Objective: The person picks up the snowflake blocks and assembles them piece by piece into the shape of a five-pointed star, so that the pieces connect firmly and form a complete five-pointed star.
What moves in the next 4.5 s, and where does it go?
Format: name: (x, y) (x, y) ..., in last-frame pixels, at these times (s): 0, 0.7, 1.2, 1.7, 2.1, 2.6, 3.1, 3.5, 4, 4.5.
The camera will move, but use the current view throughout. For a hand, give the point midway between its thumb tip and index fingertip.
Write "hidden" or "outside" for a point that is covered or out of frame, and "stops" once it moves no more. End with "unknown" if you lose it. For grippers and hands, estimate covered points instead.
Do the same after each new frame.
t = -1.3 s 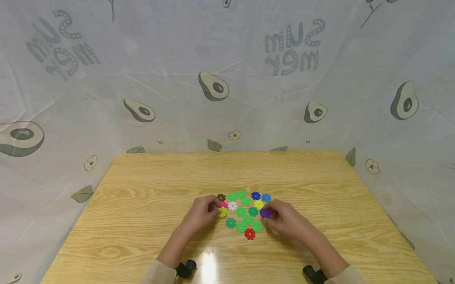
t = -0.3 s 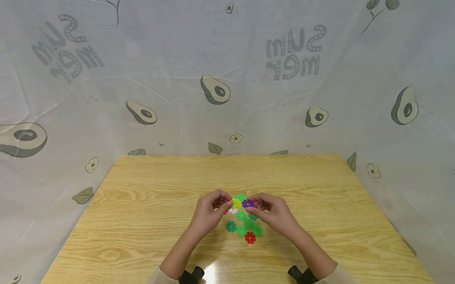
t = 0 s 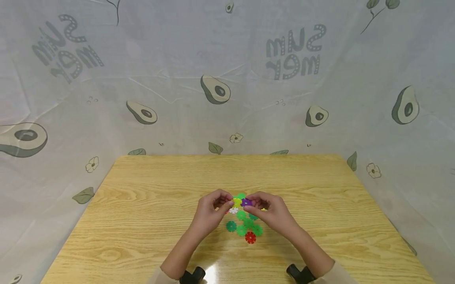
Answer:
yellow snowflake block: (237, 203) (235, 200) (237, 199) (231, 193) (232, 194) (230, 193) (228, 191) (227, 190) (229, 192) (227, 195)
purple snowflake block: (246, 204) (244, 200) (245, 197) (238, 188) (239, 190) (237, 189) (233, 185) (233, 184) (235, 186) (235, 190)
light green snowflake block: hidden hidden hidden (271, 208) (272, 210) (273, 208) (272, 197) (248, 190) (240, 193) (237, 197)
left hand: (238, 202) (237, 201) (239, 197) (233, 193) stops
right hand: (249, 205) (246, 202) (248, 196) (274, 208) (275, 212) (275, 210) (273, 199) (249, 192) (242, 194) (239, 197)

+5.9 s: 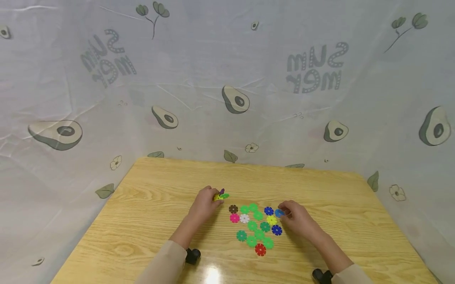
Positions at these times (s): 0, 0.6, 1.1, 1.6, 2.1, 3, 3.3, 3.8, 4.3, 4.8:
light blue snowflake block: (279, 213) (279, 214) (280, 211) (269, 204) (267, 204) (261, 204) (259, 205) (254, 207) stops
pink snowflake block: (235, 219) (235, 219) (235, 219) (236, 217) (235, 216) (246, 205) (249, 206) stops
left hand: (226, 200) (227, 200) (226, 203) (241, 217) (239, 215) (250, 204) (253, 206) stops
right hand: (282, 214) (281, 215) (282, 214) (272, 205) (269, 206) (264, 206) (260, 207) (255, 210) stops

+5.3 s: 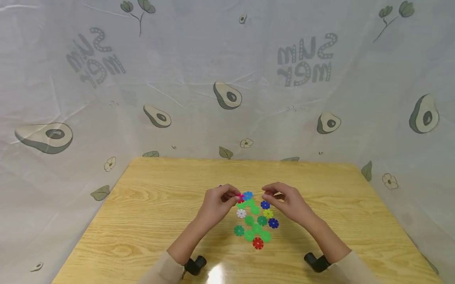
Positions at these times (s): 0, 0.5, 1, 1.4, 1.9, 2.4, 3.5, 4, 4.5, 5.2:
light blue snowflake block: (247, 196) (238, 187) (239, 185) (238, 185) (243, 185) (244, 187) (245, 190) (243, 184) (243, 186) (223, 191)
pink snowflake block: (240, 197) (232, 193) (233, 192) (233, 192) (239, 193) (239, 191) (239, 195) (236, 188) (236, 191) (219, 198)
dark blue snowflake block: (274, 223) (273, 223) (273, 223) (272, 209) (255, 193) (250, 192) (249, 194) (246, 188) (245, 190) (226, 196)
left hand: (245, 198) (235, 191) (236, 189) (236, 190) (241, 191) (242, 191) (243, 192) (241, 186) (243, 192) (227, 199)
right hand: (267, 195) (278, 222) (275, 225) (275, 211) (256, 195) (252, 195) (249, 197) (248, 193) (247, 195) (263, 201)

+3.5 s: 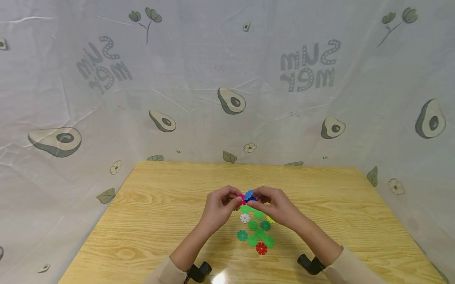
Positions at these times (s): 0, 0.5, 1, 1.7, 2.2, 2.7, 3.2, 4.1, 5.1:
light blue snowflake block: (249, 195) (247, 189) (247, 191) (227, 195) (219, 206) (219, 206) (220, 206) (220, 207) hidden
pink snowflake block: (242, 200) (240, 193) (240, 196) (222, 202) (216, 210) stops
dark blue snowflake block: (252, 199) (249, 192) (248, 195) (230, 200) (223, 209) (223, 209) (223, 210) (223, 210) hidden
red snowflake block: (262, 248) (262, 248) (262, 248) (262, 248) (261, 249) (261, 248) (262, 250) (268, 219) (267, 212)
dark green snowflake block: (242, 235) (242, 235) (242, 235) (242, 235) (242, 235) (242, 235) (242, 235) (243, 236) (246, 216)
left hand: (246, 197) (244, 191) (247, 196) (231, 204) (223, 215) (223, 215) (220, 211) (247, 237) (249, 215)
right hand: (253, 202) (251, 198) (251, 200) (267, 206) (266, 250) (265, 251) (265, 253) (272, 222) (270, 216)

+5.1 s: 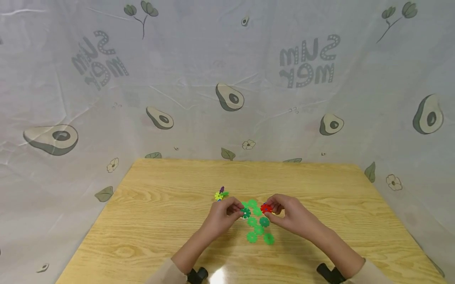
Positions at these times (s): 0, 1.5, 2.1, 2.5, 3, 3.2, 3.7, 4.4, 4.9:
red snowflake block: (267, 208) (260, 204) (259, 203) (258, 201) (250, 196) (248, 194) (248, 192) (251, 194) (251, 195)
dark green snowflake block: (245, 213) (250, 205) (250, 204) (247, 202) (241, 198) (241, 197) (241, 195) (244, 199) (244, 200)
light green snowflake block: (269, 239) (269, 239) (269, 239) (269, 239) (269, 239) (269, 239) (269, 238) (261, 202) (257, 202)
left hand: (248, 212) (252, 206) (252, 205) (256, 204) (249, 200) (247, 198) (247, 196) (249, 199) (250, 199)
right hand: (269, 212) (261, 205) (259, 208) (259, 204) (271, 224) (274, 237) (271, 239) (264, 204) (259, 203)

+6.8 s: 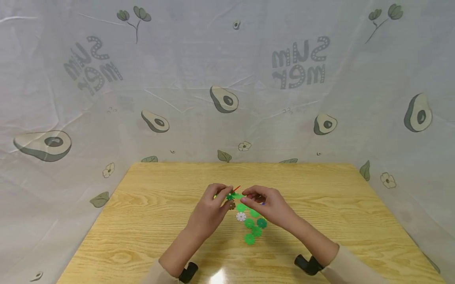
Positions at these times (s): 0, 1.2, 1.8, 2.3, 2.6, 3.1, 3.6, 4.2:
red snowflake block: (237, 189) (219, 219) stops
dark green snowflake block: (230, 196) (215, 226) stops
light green snowflake block: (240, 196) (222, 225) (222, 222) (222, 223) (222, 223) (222, 223) (222, 223) hidden
yellow snowflake block: hidden (267, 215) (267, 215) (268, 203) (265, 201) stops
light green snowflake block: (250, 239) (250, 239) (250, 239) (250, 239) (250, 239) (250, 238) (248, 238) (246, 224)
left hand: (237, 196) (221, 231) (222, 228) (228, 222) (248, 238) (252, 241) (251, 240) (251, 224)
right hand: (248, 199) (271, 217) (270, 218) (271, 205) (268, 204) stops

